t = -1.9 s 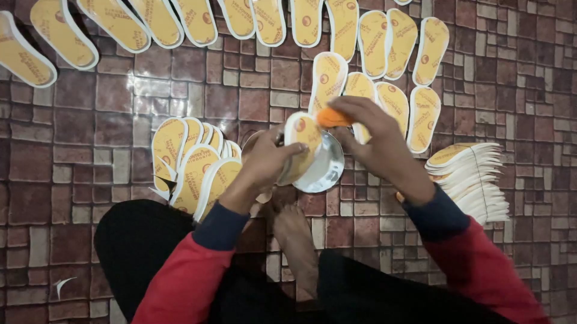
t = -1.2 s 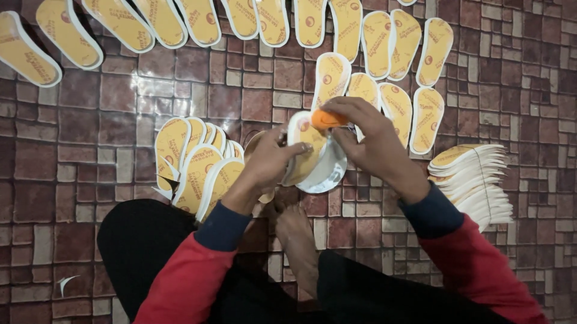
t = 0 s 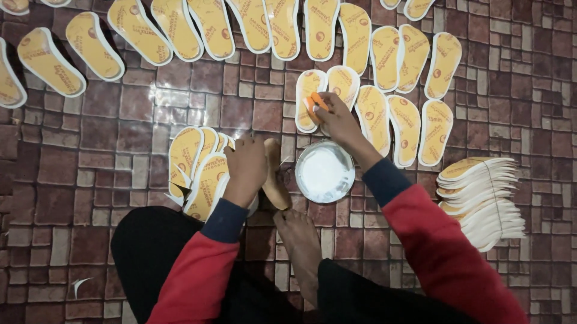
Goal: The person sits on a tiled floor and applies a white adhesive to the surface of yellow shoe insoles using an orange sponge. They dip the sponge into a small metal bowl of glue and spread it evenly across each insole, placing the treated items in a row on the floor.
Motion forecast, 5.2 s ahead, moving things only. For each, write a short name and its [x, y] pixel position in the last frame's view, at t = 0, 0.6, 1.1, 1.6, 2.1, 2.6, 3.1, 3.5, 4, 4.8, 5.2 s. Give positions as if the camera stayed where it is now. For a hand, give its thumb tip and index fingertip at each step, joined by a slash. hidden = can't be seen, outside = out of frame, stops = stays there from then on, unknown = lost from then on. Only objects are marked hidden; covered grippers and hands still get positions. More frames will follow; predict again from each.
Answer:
orange sponge applicator: [316, 106] [303, 147] [319, 131] [342, 147] [358, 173] [348, 138] [330, 167] [333, 131] [324, 167] [324, 168] [336, 171]
yellow insole with white rim: [273, 176] [270, 135] [287, 131] [284, 121] [290, 123] [314, 133] [311, 129] [297, 145] [293, 145] [294, 121] [291, 129]
left hand: [263, 159]/[259, 146] [253, 126]/[258, 115] [273, 123]/[288, 124] [289, 140]/[276, 126] [293, 134]/[283, 122] [314, 147]/[312, 131] [309, 147]/[306, 129] [314, 142]/[302, 131] [294, 135]/[287, 123] [305, 145]/[299, 129] [294, 129]/[278, 111]
right hand: [313, 109]/[316, 97] [314, 145]/[295, 131] [326, 134]/[319, 119] [335, 158]/[342, 137] [357, 181]/[351, 164] [342, 151]/[351, 123] [326, 179]/[326, 156] [329, 142]/[332, 112] [329, 176]/[319, 158] [329, 177]/[317, 160] [337, 181]/[328, 162]

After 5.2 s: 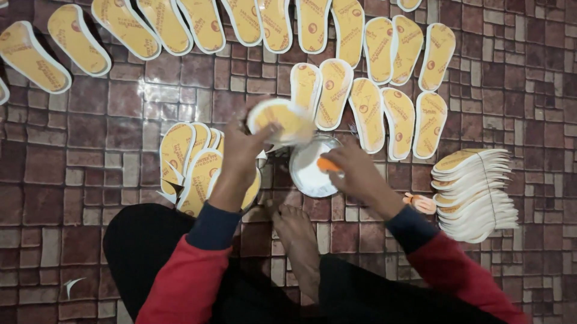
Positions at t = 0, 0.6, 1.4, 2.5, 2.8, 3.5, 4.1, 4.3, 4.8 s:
orange sponge applicator: [329, 165] [362, 154] [332, 119] [276, 95] [282, 97] [287, 148] [314, 109] [293, 157] [326, 161]
yellow insole with white rim: [281, 122] [267, 127] [302, 147] [253, 85] stops
yellow insole with white rim: hidden hidden hidden [232, 196] [239, 195] [253, 146] [278, 123] [272, 122] [256, 127]
left hand: [284, 123]/[269, 104] [267, 112]/[257, 101] [312, 146]/[308, 127] [232, 167]/[226, 144] [250, 188]/[246, 160] [257, 110]/[243, 109] [277, 135]/[276, 120] [270, 133]/[269, 122] [248, 121]/[237, 104]
right hand: [330, 175]/[321, 156] [363, 166]/[360, 144] [336, 130]/[327, 108] [274, 102]/[276, 85] [282, 105]/[282, 88] [294, 150]/[285, 132] [305, 119]/[316, 95] [294, 166]/[287, 148] [326, 171]/[319, 151]

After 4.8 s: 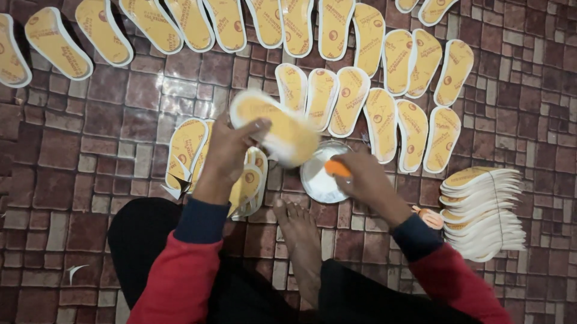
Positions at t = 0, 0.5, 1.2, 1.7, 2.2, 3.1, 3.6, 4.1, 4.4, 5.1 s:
orange sponge applicator: [338, 168] [379, 160] [336, 132] [329, 164] [330, 127] [299, 122] [309, 158] [277, 118] [268, 101] [335, 152]
yellow insole with white rim: [275, 129] [291, 157] [303, 162] [281, 140] [291, 116] [289, 154] [276, 142] [260, 111] [261, 96] [264, 96]
yellow insole with white rim: hidden hidden hidden hidden hidden hidden [181, 150] [181, 150] [192, 138] [240, 132]
left hand: [268, 123]/[258, 105] [299, 151]/[296, 135] [314, 157]/[313, 137] [273, 123]/[271, 114] [304, 145]/[300, 129] [303, 139]/[299, 120] [280, 124]/[276, 113] [229, 104]/[206, 95] [201, 146]/[173, 128] [232, 97]/[235, 108]
right hand: [337, 178]/[332, 157] [377, 171]/[376, 149] [337, 142]/[330, 121] [329, 176]/[331, 153] [334, 138]/[325, 116] [305, 131]/[291, 110] [308, 168]/[300, 150] [280, 121]/[273, 109] [266, 109]/[265, 93] [330, 160]/[334, 135]

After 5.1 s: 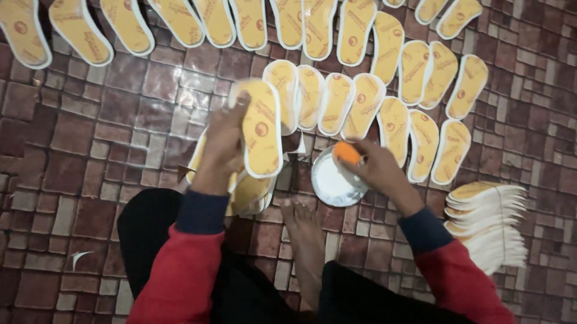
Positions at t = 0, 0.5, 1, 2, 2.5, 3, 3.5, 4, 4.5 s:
orange sponge applicator: [347, 154] [364, 176] [358, 160] [361, 153] [341, 121] [357, 115] [347, 117] [344, 158] [354, 174]
yellow insole with white rim: [259, 127] [300, 132] [327, 139] [308, 134] [314, 149] [318, 149] [319, 152] [303, 141] [301, 136]
left hand: [254, 92]/[254, 104] [307, 143]/[293, 114] [321, 147]/[320, 133] [303, 137]/[291, 99] [324, 141]/[320, 118] [322, 143]/[320, 122] [328, 145]/[322, 121] [305, 132]/[303, 115] [307, 139]/[293, 120]
right hand: [342, 162]/[347, 138] [361, 186]/[359, 166] [351, 173]/[359, 141] [355, 164]/[366, 139] [335, 134]/[336, 104] [354, 130]/[351, 103] [348, 130]/[342, 102] [350, 166]/[345, 145] [352, 185]/[350, 165]

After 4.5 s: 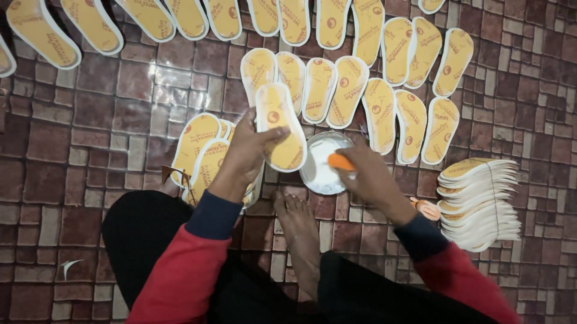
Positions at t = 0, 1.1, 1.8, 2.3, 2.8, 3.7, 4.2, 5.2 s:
orange sponge applicator: [341, 162] [329, 125] [331, 126] [316, 92] [294, 136] [232, 89] [335, 140] [351, 127]
yellow insole with white rim: [280, 127] [300, 122] [272, 120] [291, 131] [260, 119] [210, 73] [222, 81] [222, 81]
yellow insole with white rim: [194, 144] [194, 144] [194, 144] [194, 144] [194, 144] [201, 129] [233, 105] [308, 126]
left hand: [287, 130]/[272, 112] [305, 147]/[300, 114] [282, 114]/[266, 95] [296, 123]/[282, 103] [262, 103]/[253, 97] [204, 129]/[191, 120] [204, 87]/[209, 84] [304, 141]/[303, 118]
right hand: [340, 173]/[336, 153] [328, 137]/[323, 113] [327, 138]/[331, 112] [320, 106]/[310, 80] [297, 144]/[289, 117] [232, 99]/[229, 79] [333, 149]/[336, 129] [341, 139]/[354, 113]

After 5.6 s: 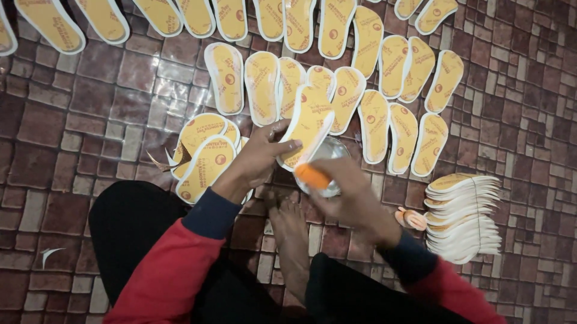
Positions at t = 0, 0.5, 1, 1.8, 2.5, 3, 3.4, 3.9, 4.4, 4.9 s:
orange sponge applicator: [313, 176] [334, 126] [311, 155] [332, 89] [317, 156] [326, 171] [370, 165] [331, 122] [328, 129] [320, 122]
yellow insole with white rim: [307, 127] [279, 134] [283, 142] [304, 121] [280, 113] [267, 116] [278, 138] [297, 151] [295, 143] [281, 134]
left hand: [301, 142]/[299, 120] [288, 128]/[281, 106] [284, 133]/[282, 111] [305, 161]/[308, 130] [288, 136]/[282, 112] [273, 115]/[264, 100] [286, 135]/[281, 120] [308, 149]/[308, 135] [305, 139]/[303, 121] [278, 119]/[277, 107]
right hand: [308, 190]/[308, 168] [336, 131]/[336, 111] [313, 163]/[306, 147] [333, 100]/[332, 71] [319, 168]/[313, 149] [324, 180]/[320, 164] [367, 176]/[366, 156] [330, 135]/[322, 110] [329, 138]/[321, 119] [318, 135]/[319, 109]

